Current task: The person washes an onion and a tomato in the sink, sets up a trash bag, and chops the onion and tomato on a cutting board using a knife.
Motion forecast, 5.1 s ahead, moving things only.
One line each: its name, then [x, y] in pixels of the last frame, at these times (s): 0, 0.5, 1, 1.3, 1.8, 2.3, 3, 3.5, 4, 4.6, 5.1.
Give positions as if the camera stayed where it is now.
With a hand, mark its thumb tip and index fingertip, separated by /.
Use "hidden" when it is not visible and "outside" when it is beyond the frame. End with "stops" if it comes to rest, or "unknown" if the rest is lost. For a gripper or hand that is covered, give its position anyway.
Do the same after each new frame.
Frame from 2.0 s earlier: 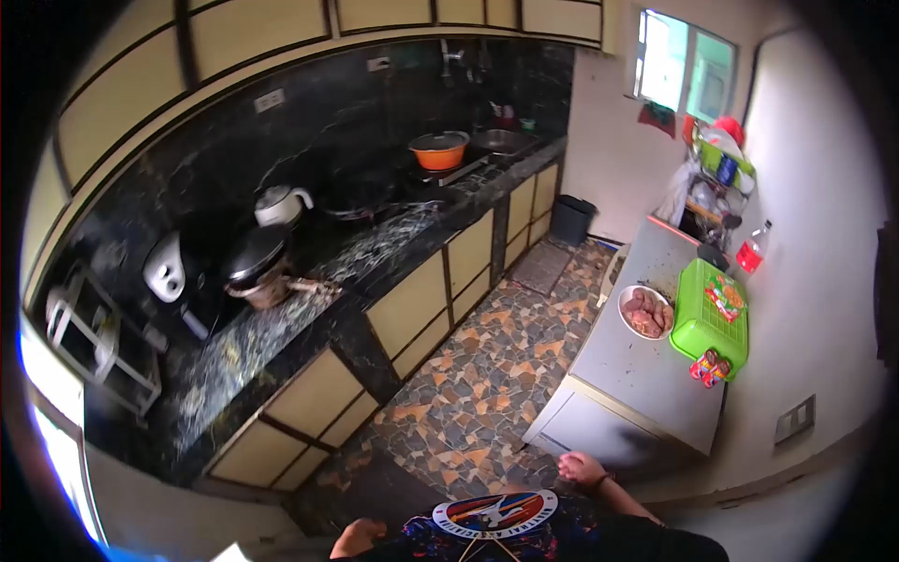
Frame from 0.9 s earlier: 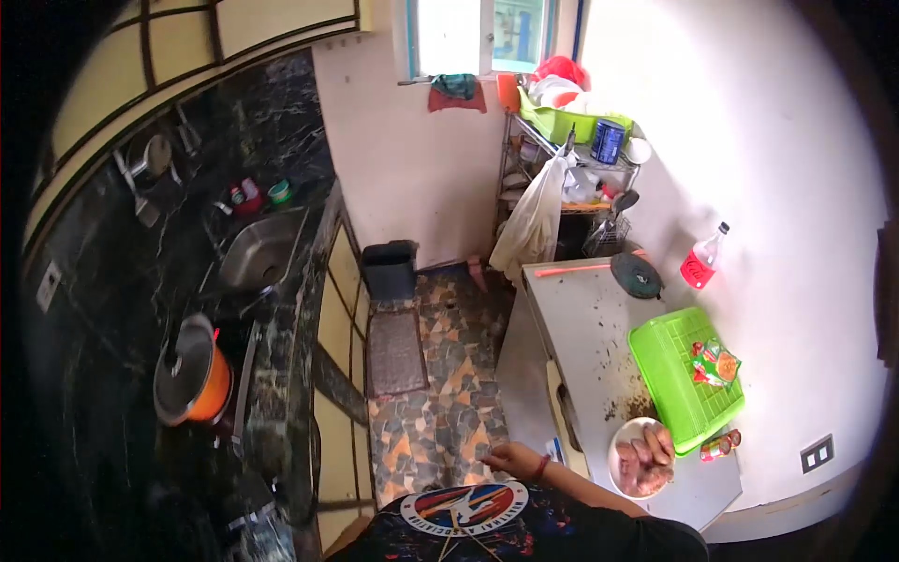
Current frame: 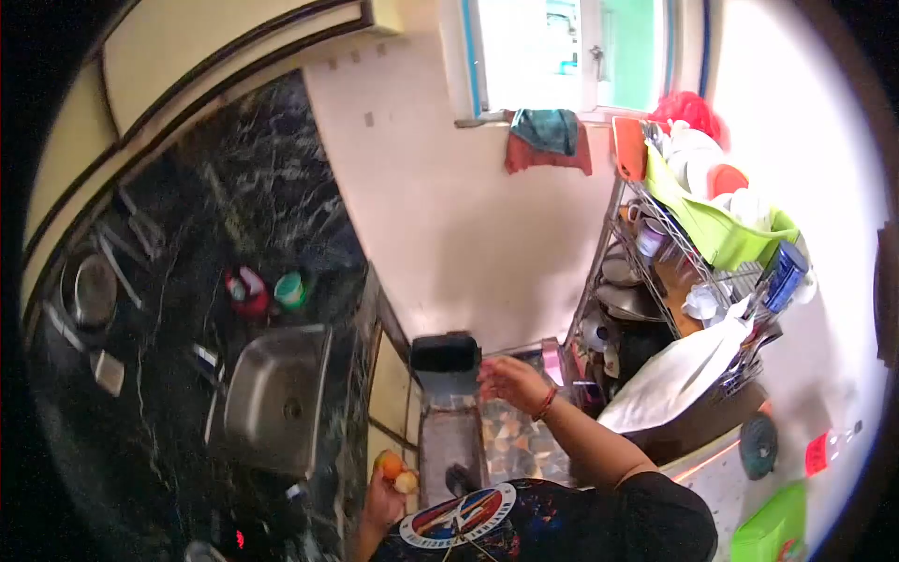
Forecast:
orange plastic cutting board: [629, 148] [629, 148] [607, 132] [596, 142] [376, 267] [339, 321] [324, 324] [330, 320] stops
red tomato: [389, 464] [388, 347] [413, 302] [406, 293] [286, 344] [242, 404] [245, 397] [258, 402] [273, 384] hidden hidden
small yellow onion: [406, 482] [403, 365] [427, 317] [418, 307] hidden hidden [259, 392] [272, 404] hidden hidden hidden
left hand: [376, 471]/[394, 462] [372, 344]/[391, 338] [405, 299]/[421, 302] [400, 295]/[405, 288] [302, 345]/[277, 338] [256, 404]/[224, 400] [240, 399]/[238, 401] [247, 409]/[253, 404] [253, 378]/[245, 383] [243, 371]/[239, 371] [281, 397]/[284, 398]
right hand: [496, 370]/[483, 371] [628, 181]/[619, 183] [596, 154]/[591, 149] [586, 171]/[582, 172] [409, 301]/[404, 295] [349, 326]/[347, 336] [287, 335]/[289, 341] [222, 372]/[215, 368] [258, 380]/[259, 388] [268, 405]/[267, 408] [249, 388]/[244, 385]

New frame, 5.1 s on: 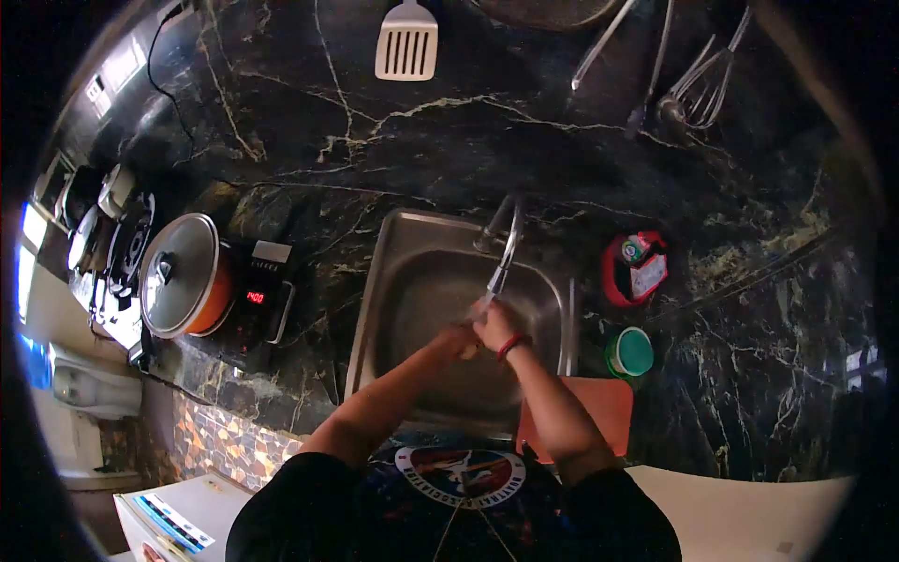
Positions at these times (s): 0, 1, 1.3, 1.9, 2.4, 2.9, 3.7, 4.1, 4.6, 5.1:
orange plastic cutting board: [583, 417] [583, 417] [583, 417] [536, 406] [509, 410] [301, 537] outside outside stops
red tomato: hidden [503, 265] [493, 268] [610, 417] [574, 386] [389, 406] outside outside outside outside
small yellow onion: hidden [490, 395] [490, 409] [468, 409] [437, 448] outside outside outside outside outside
metal faucet handle: [504, 240] [498, 241] [500, 241] [517, 255] hidden hidden hidden hidden hidden hidden
left hand: [480, 332]/[481, 331] [525, 392]/[528, 390] [519, 401]/[518, 406] [500, 411]/[502, 401] [439, 431]/[458, 436] outside/[302, 559] outside outside outside outside
right hand: [475, 316]/[481, 302] [494, 246]/[493, 231] [498, 240]/[506, 241] [605, 422]/[614, 409] [576, 387]/[572, 379] [370, 417]/[366, 393] outside outside outside outside

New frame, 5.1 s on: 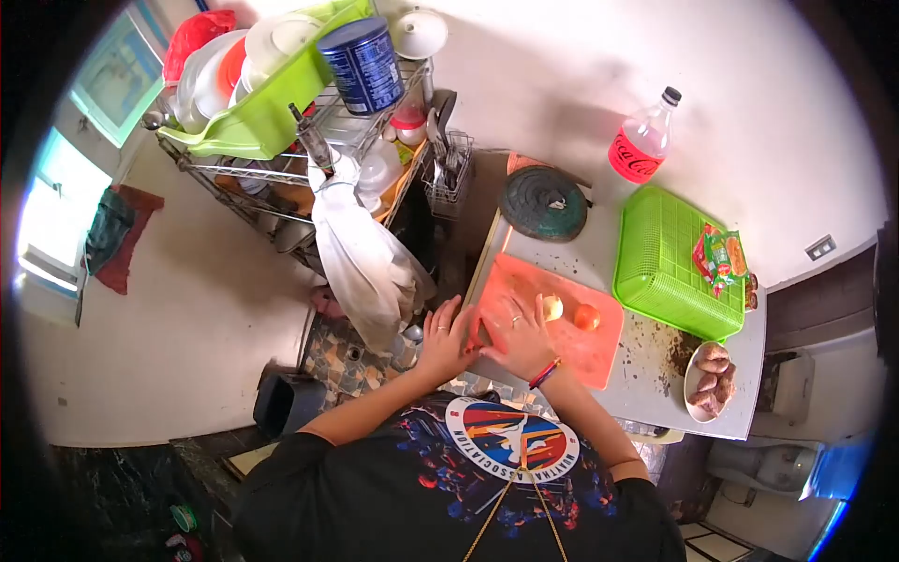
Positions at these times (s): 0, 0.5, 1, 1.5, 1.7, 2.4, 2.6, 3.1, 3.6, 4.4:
round woven pot holder: [544, 202] [544, 202] [544, 202] [538, 198] [522, 187] [93, 260] [82, 231] [98, 237] stops
left hand: [477, 350]/[469, 309] [463, 339]/[459, 308] [415, 341]/[420, 315] [343, 324]/[343, 299] [292, 318]/[292, 296] [72, 229]/[74, 224] [63, 212]/[48, 215] [208, 199]/[209, 201] [251, 192]/[248, 196] [235, 257]/[234, 271]
right hand: [491, 348]/[490, 314] [498, 347]/[498, 323] [526, 238]/[527, 219] [532, 216]/[537, 206] [529, 183]/[538, 170] [253, 290]/[252, 262] [271, 278]/[265, 251] [287, 304]/[287, 289] [312, 337]/[313, 322] [419, 371]/[414, 353]

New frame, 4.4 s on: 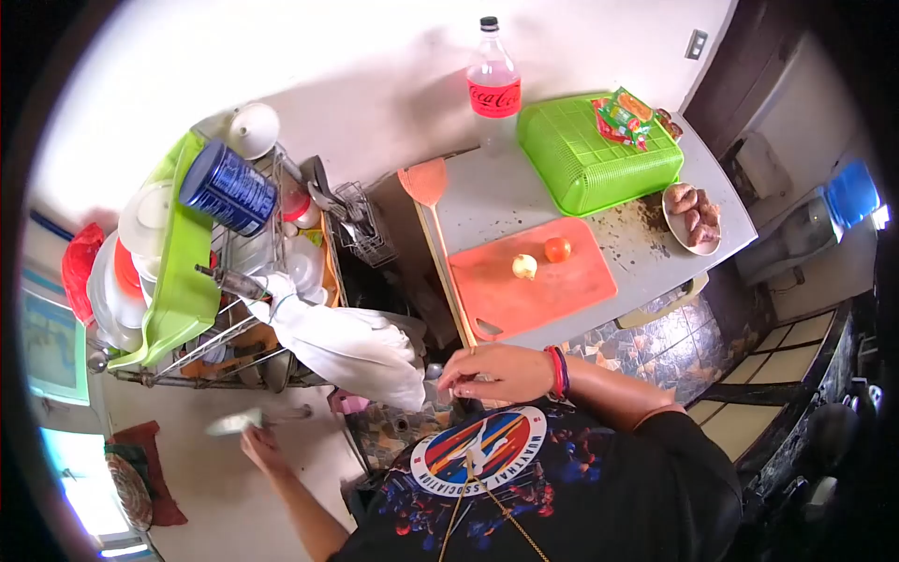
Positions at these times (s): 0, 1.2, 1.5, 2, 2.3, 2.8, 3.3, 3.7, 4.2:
small yellow onion: [524, 266] [520, 280] [518, 285] [518, 285] [521, 283] [521, 283] [534, 288] [528, 293] [507, 295]
kitchen knife: [256, 419] [568, 277] [546, 283] [541, 283] [535, 276] [533, 268] [516, 283] [542, 272] [550, 285]
left hand: [246, 425]/[255, 436] [530, 290]/[522, 267] [528, 294]/[515, 273] [528, 292]/[515, 274] [529, 291]/[517, 272] [527, 293]/[516, 273] [539, 305]/[529, 276] [533, 301]/[526, 280] [502, 298]/[510, 280]
right hand: [462, 397]/[446, 387] [599, 319]/[591, 299] [574, 319]/[569, 306] [570, 323]/[567, 309] [559, 316]/[560, 308] [554, 296]/[552, 279] [551, 315]/[546, 280] [564, 301]/[547, 295] [557, 292]/[554, 273]

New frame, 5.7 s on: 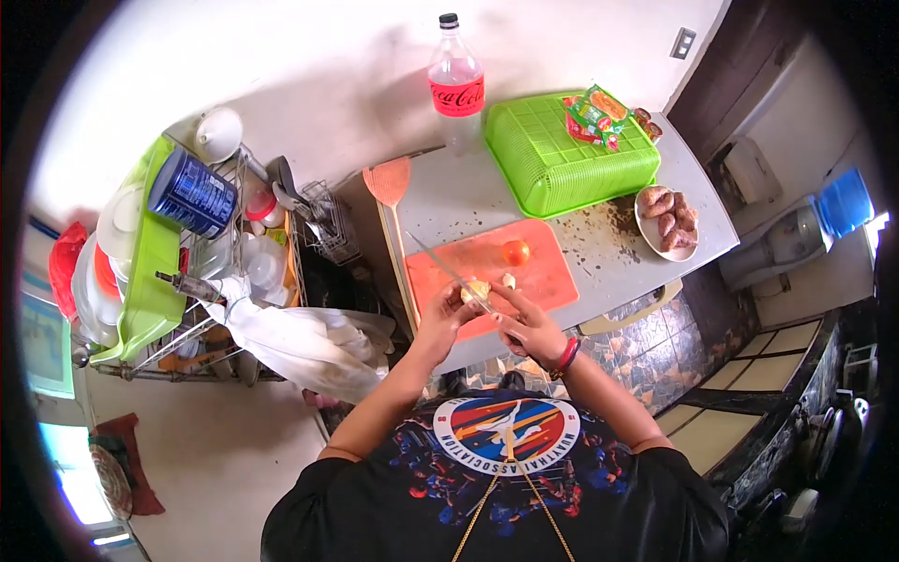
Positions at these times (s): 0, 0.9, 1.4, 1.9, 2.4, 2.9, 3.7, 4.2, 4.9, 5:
kitchen knife: [465, 285] [481, 282] [485, 306] [488, 281] [496, 277] [448, 277] [476, 276] [481, 278] [464, 273] [454, 279]
left hand: [477, 304]/[477, 284] [476, 303]/[475, 281] [472, 305]/[475, 288] [486, 311]/[479, 286] [448, 296]/[460, 275] [457, 288]/[464, 272] [459, 290]/[468, 274] [463, 294]/[472, 279] [470, 298]/[464, 269] [468, 296]/[465, 267]
right hand: [497, 317]/[492, 289] [506, 313]/[495, 287] [500, 321]/[492, 295] [497, 294]/[494, 290] [504, 288]/[499, 279] [485, 306]/[479, 279] [500, 300]/[487, 281] [494, 301]/[484, 283] [498, 306]/[492, 277] [493, 315]/[487, 281]

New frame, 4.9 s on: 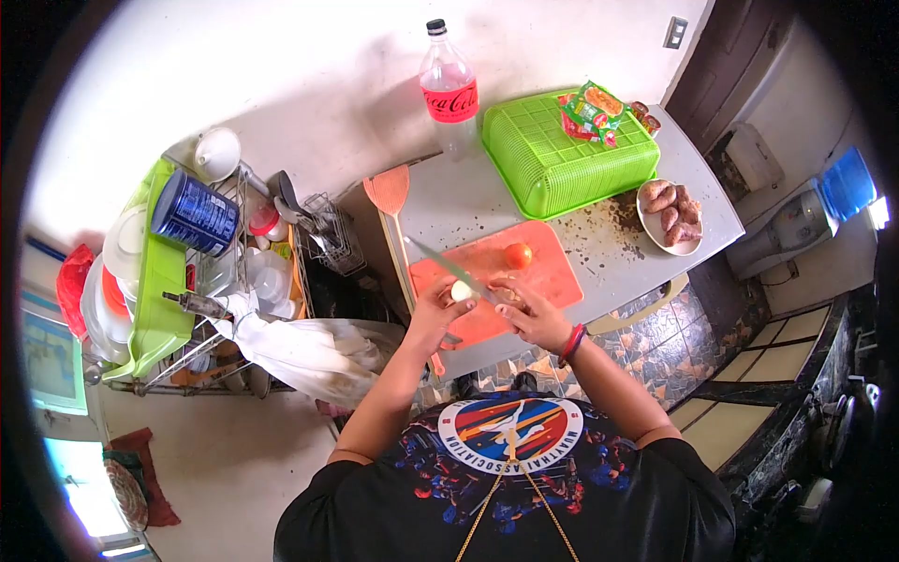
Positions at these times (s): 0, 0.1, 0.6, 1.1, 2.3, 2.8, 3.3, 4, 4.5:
kitchen knife: [465, 280] [455, 286] [454, 287] [504, 289] [448, 299] [450, 287] [504, 292] [449, 286] [479, 296]
left hand: [473, 304]/[466, 275] [471, 302]/[467, 272] [477, 306]/[473, 284] [459, 309]/[461, 280] [467, 309]/[471, 286] [466, 314]/[473, 290] [452, 322]/[453, 289] [469, 315]/[464, 283] [472, 311]/[450, 268]
right hand: [500, 311]/[494, 282] [496, 320]/[488, 286] [494, 318]/[489, 289] [514, 295]/[499, 279] [498, 332]/[482, 298] [497, 322]/[481, 303] [511, 300]/[499, 282] [489, 326]/[480, 289] [496, 316]/[483, 295]

